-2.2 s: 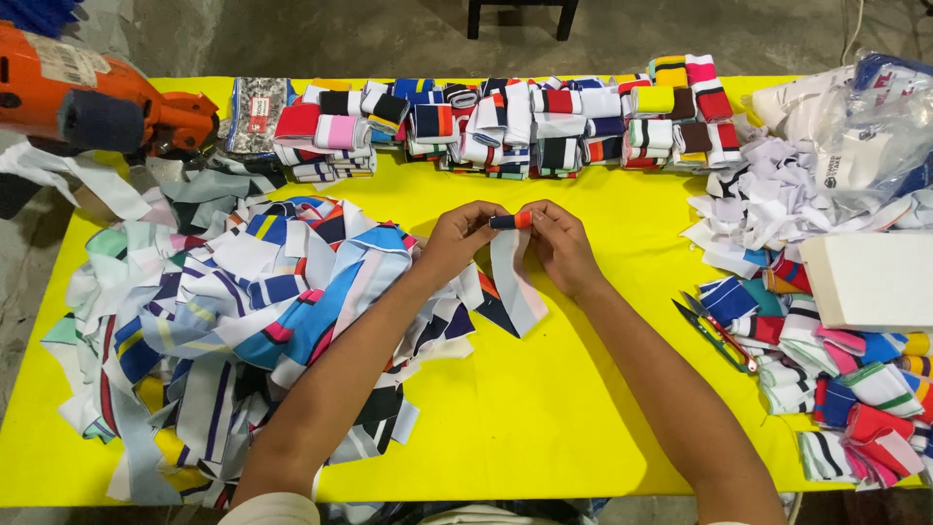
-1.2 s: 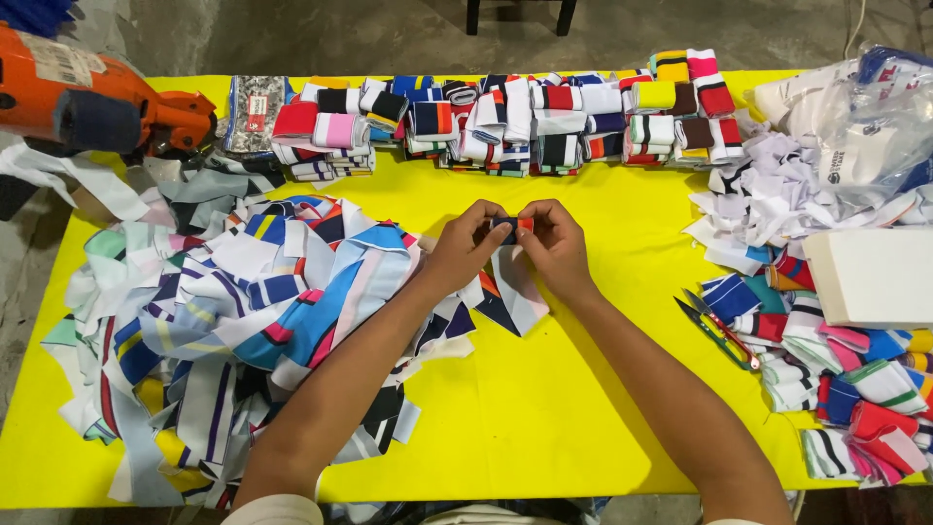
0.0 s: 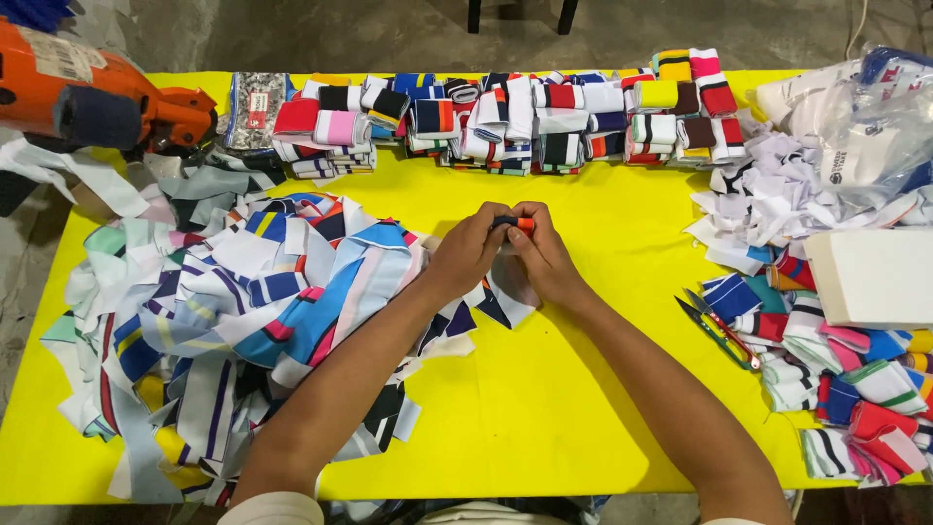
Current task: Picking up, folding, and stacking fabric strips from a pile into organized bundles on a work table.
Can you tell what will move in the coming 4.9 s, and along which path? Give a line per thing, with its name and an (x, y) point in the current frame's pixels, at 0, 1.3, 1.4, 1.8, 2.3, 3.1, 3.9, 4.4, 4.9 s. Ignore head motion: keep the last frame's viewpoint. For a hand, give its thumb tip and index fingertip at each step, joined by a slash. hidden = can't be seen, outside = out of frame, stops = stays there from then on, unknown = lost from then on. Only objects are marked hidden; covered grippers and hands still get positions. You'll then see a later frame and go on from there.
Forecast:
navy and orange fabric strip: (512, 229) (504, 232) (507, 233) (506, 232) (496, 219) (425, 178) (512, 219) (571, 201) (517, 240)
left hand: (499, 226)/(508, 223) (491, 215)/(502, 200) (499, 219)/(503, 201) (501, 221)/(510, 215) (498, 210)/(504, 202) (401, 144)/(400, 131) (514, 211)/(523, 200) (527, 313)/(548, 272) (514, 248)/(495, 208)
right hand: (515, 228)/(509, 213) (523, 226)/(517, 215) (518, 228)/(515, 216) (500, 243)/(508, 195) (508, 246)/(505, 234) (499, 301)/(481, 308) (528, 219)/(520, 208) (607, 180)/(595, 169) (527, 225)/(522, 225)

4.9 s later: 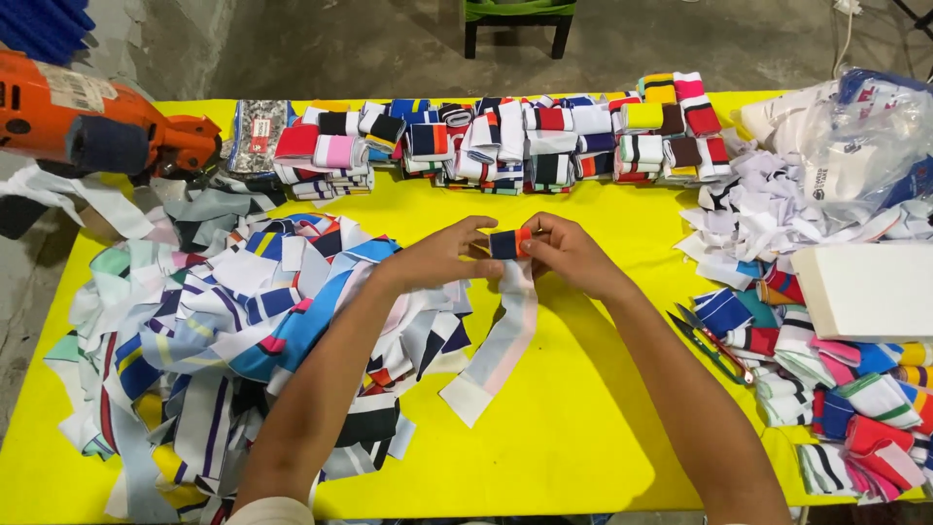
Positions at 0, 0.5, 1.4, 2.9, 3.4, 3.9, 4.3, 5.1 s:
navy and orange fabric strip: (512, 257) (509, 253) (510, 255) (499, 247) (499, 245) (497, 259) (502, 253) (492, 246)
left hand: (508, 264)/(491, 226) (496, 239)/(497, 229) (483, 238)/(501, 228) (492, 233)/(493, 222) (489, 239)/(493, 225) (477, 240)/(500, 234) (495, 234)/(501, 237) (489, 231)/(493, 229)
right hand: (522, 241)/(517, 241) (511, 243)/(506, 237) (524, 230)/(516, 224) (508, 240)/(503, 237) (511, 240)/(505, 228) (519, 235)/(508, 233) (507, 242)/(512, 229) (507, 242)/(501, 224)

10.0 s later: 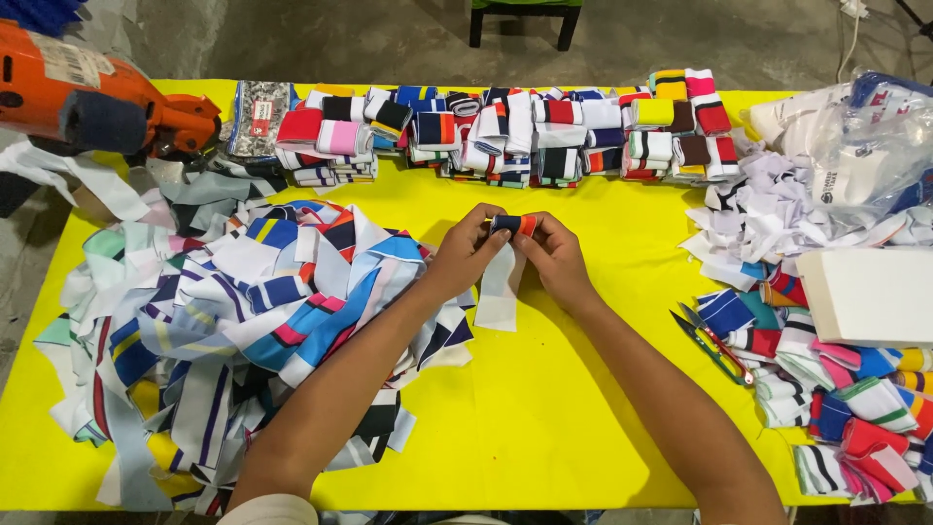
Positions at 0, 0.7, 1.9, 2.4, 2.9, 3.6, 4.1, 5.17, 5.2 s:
right hand: (520, 237)/(514, 230) (521, 239)/(515, 228) (514, 243)/(506, 237) (514, 242)/(509, 234) (515, 247)/(517, 211) (526, 232)/(515, 228) (531, 228)/(520, 221) (521, 237)/(515, 230) (521, 237)/(515, 231)

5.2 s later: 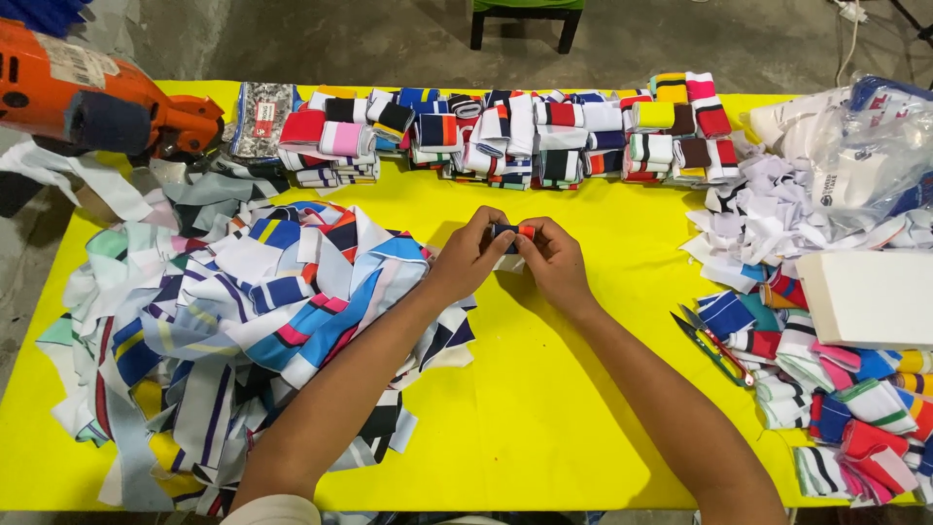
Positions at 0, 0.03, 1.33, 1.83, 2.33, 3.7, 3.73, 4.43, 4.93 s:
right hand: (522, 239)/(516, 232) (522, 239)/(516, 232) (541, 226)/(524, 219) (522, 235)/(519, 223) (521, 239)/(514, 232) (521, 234)/(511, 236) (522, 233)/(511, 236) (525, 235)/(516, 231) (516, 243)/(512, 229)

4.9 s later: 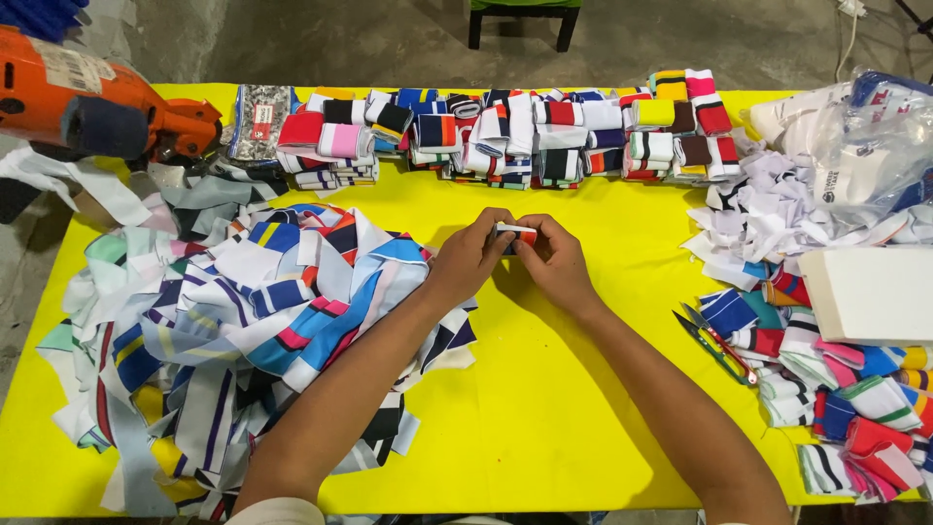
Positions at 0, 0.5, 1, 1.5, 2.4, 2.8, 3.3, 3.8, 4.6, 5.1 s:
navy and orange fabric strip: (515, 235) (520, 233) (523, 235) (527, 240) (522, 231) (639, 146) (668, 135) (662, 144) (674, 163) (674, 163)
sky blue fabric strip with pink stripe: (337, 312) (337, 312) (337, 312) (337, 312) (337, 312) (337, 312) (337, 312) (337, 312) (336, 328) (474, 295)
left hand: (508, 234)/(513, 220) (513, 238)/(515, 227) (516, 245)/(520, 218) (519, 252)/(528, 227) (512, 241)/(514, 227) (523, 247)/(521, 228) (524, 253)/(524, 233) (523, 252)/(522, 236) (372, 287)/(379, 263) (485, 196)/(520, 189)
right hand: (517, 243)/(513, 229) (529, 241)/(523, 229) (529, 242)/(527, 229) (533, 254)/(524, 239) (529, 240)/(525, 232) (654, 161)/(643, 148) (677, 122)/(698, 108) (671, 136)/(659, 122) (559, 323)/(548, 299) (515, 308)/(518, 253)

